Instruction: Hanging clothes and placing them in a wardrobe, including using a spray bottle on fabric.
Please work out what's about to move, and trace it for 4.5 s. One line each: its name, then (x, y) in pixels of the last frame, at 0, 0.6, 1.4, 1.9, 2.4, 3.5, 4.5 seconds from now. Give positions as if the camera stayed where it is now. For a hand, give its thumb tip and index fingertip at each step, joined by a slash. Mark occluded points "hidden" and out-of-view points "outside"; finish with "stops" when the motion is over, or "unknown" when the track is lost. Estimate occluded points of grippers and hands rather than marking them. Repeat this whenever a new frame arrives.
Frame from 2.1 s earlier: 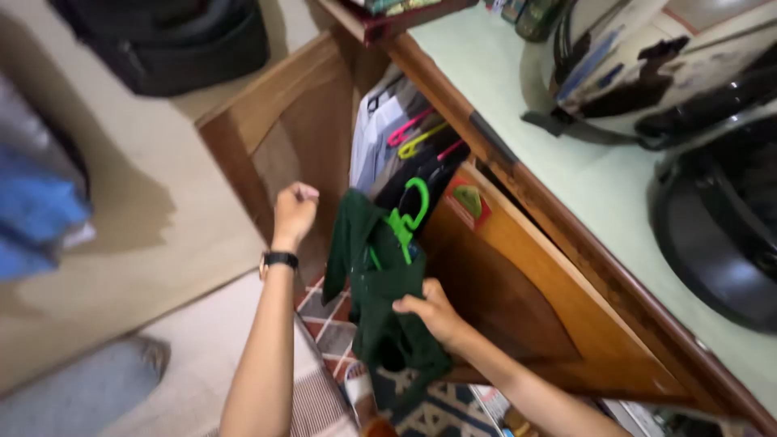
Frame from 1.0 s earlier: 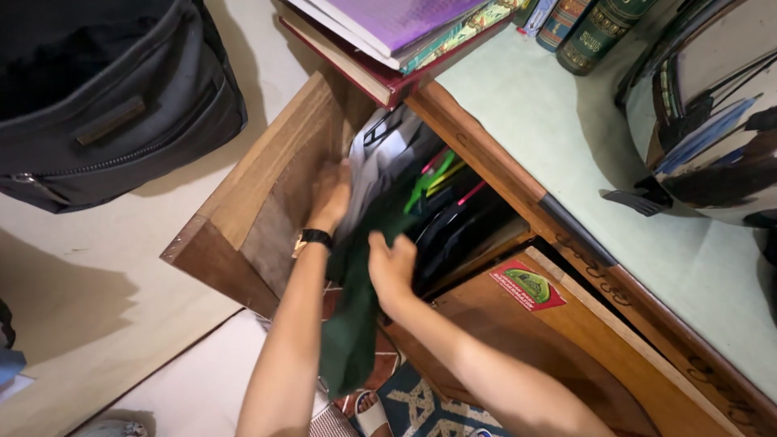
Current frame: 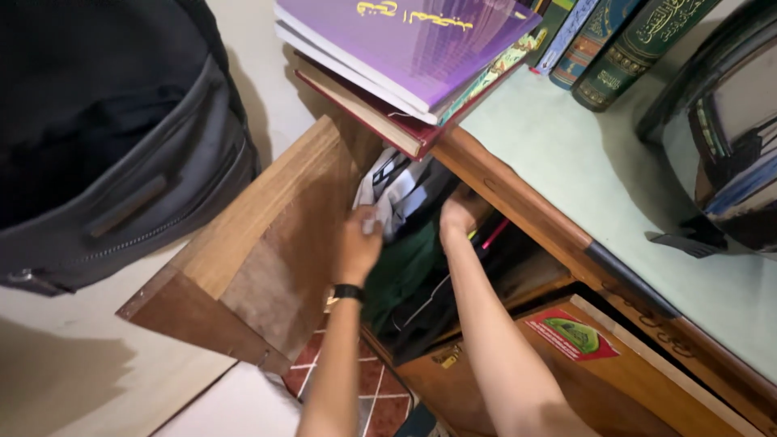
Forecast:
dark green shirt on green hanger: (407, 265) (419, 256) (416, 280) (432, 286) (404, 314) stops
plain wooden wardrobe door: (261, 255) (261, 255) (261, 255) (329, 296) (245, 307) (281, 338) (281, 338)
left hand: (377, 222)/(374, 210) (424, 234)/(413, 228) (381, 289)/(370, 257) (367, 353)/(357, 328) (311, 379)/(296, 355) (430, 291)/(438, 285) (407, 348)/(399, 330)
right hand: (470, 174)/(484, 175) (473, 178)/(490, 177) (448, 224)/(489, 203) (386, 285)/(398, 274) (350, 376)/(357, 358) (434, 304)/(453, 295) (409, 324)/(424, 299)

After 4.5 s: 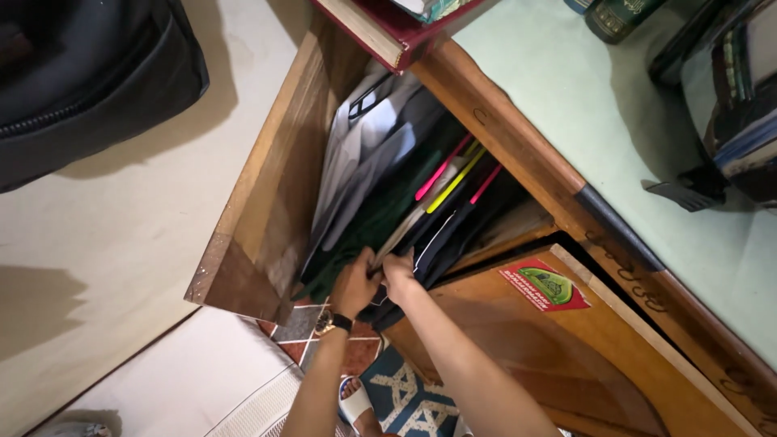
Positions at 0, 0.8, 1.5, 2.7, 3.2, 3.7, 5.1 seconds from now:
left hand: (380, 275)/(373, 260) (353, 326)/(329, 300) (398, 213)/(394, 184) unknown
right hand: (383, 257)/(399, 238) (364, 285)/(372, 273) (427, 190)/(443, 154) outside unknown

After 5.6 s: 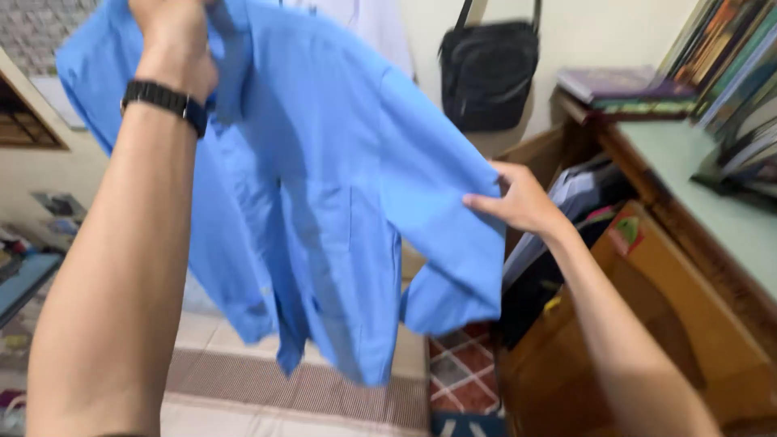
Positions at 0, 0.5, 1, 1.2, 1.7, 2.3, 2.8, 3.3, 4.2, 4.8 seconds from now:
blue shirt on green hanger: (291, 182) (251, 148) (250, 181) (283, 197) (356, 256) (458, 253) (489, 253) (526, 279) (555, 378) (583, 301)
right hand: (461, 216)/(458, 194) (460, 283)/(473, 267) (433, 190)/(441, 166) (394, 61)/(407, 42) (421, 116)/(436, 114) (614, 132)/(632, 130) (614, 164)/(625, 166) (652, 221)/(656, 226) (647, 355)/(646, 368) (639, 298)/(630, 306)

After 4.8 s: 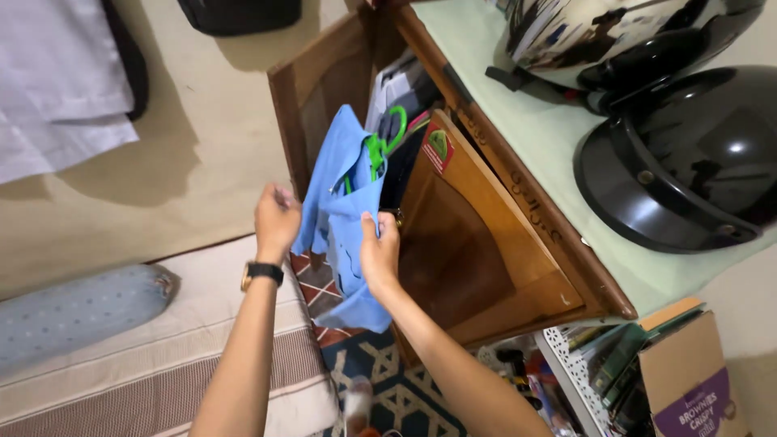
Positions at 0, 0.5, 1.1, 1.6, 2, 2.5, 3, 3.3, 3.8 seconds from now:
blue shirt on green hanger: (346, 225) (354, 170) (377, 142) (387, 143) (381, 150) (384, 174) (394, 155) (392, 158) (389, 160)
left hand: (295, 203)/(291, 199) (342, 90)/(345, 108) (394, 100)/(395, 108) (384, 107)/(384, 108) (358, 117)/(354, 112) (389, 121)/(384, 110) (371, 136)/(370, 128) (368, 143)/(364, 135) (336, 162)/(336, 144)
right hand: (367, 215)/(366, 224) (360, 154)/(359, 158) (410, 103)/(409, 113) (436, 98)/(444, 101) (428, 110)/(444, 112) (407, 147)/(413, 160) (379, 164)/(383, 172) (365, 177)/(371, 180) (338, 196)/(343, 187)

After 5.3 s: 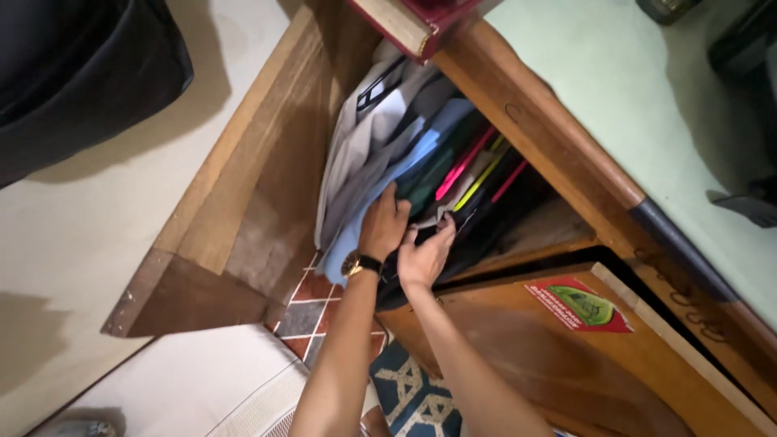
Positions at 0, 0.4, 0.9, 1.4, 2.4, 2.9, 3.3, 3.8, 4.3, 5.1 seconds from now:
dark green shirt on green hanger: (427, 176) (407, 195) (392, 211) (389, 225) (372, 233) (355, 223) (345, 210) stops
left hand: (405, 204)/(394, 185) (379, 237)/(377, 219) (362, 247)/(353, 239) (353, 288)/(339, 272) (333, 308)/(308, 301) (420, 217)/(396, 182) (396, 248)/(393, 223) (353, 287)/(344, 271) (332, 294)/(322, 274) (442, 168)/(419, 125)
right hand: (412, 229)/(447, 214) (416, 228)/(425, 222) (401, 225)/(405, 220) (380, 255)/(397, 242) (371, 298)/(369, 287) (437, 245)/(484, 212) (416, 226)/(426, 218) (395, 260)/(403, 261) (378, 267)/(388, 276) (444, 275)/(437, 279)

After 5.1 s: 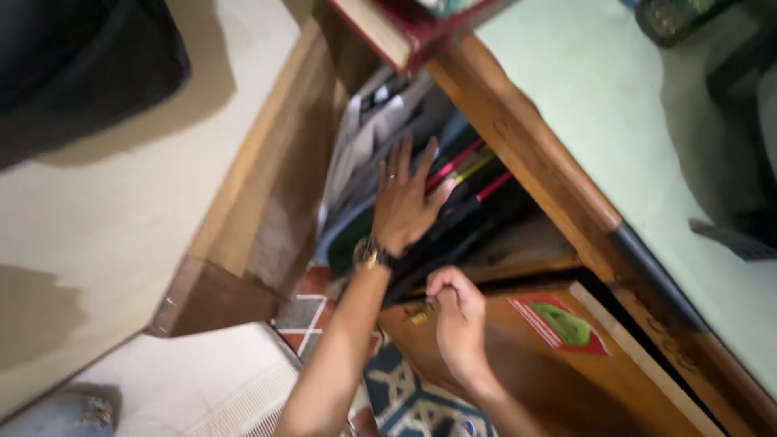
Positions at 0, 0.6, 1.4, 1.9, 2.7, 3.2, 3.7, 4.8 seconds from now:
left hand: (448, 183)/(428, 138) (422, 154)/(403, 110) (398, 163)/(386, 141) outside unknown
right hand: (441, 288)/(435, 292) (420, 212)/(465, 180) (428, 223)/(462, 187) (100, 296)/(42, 287) unknown

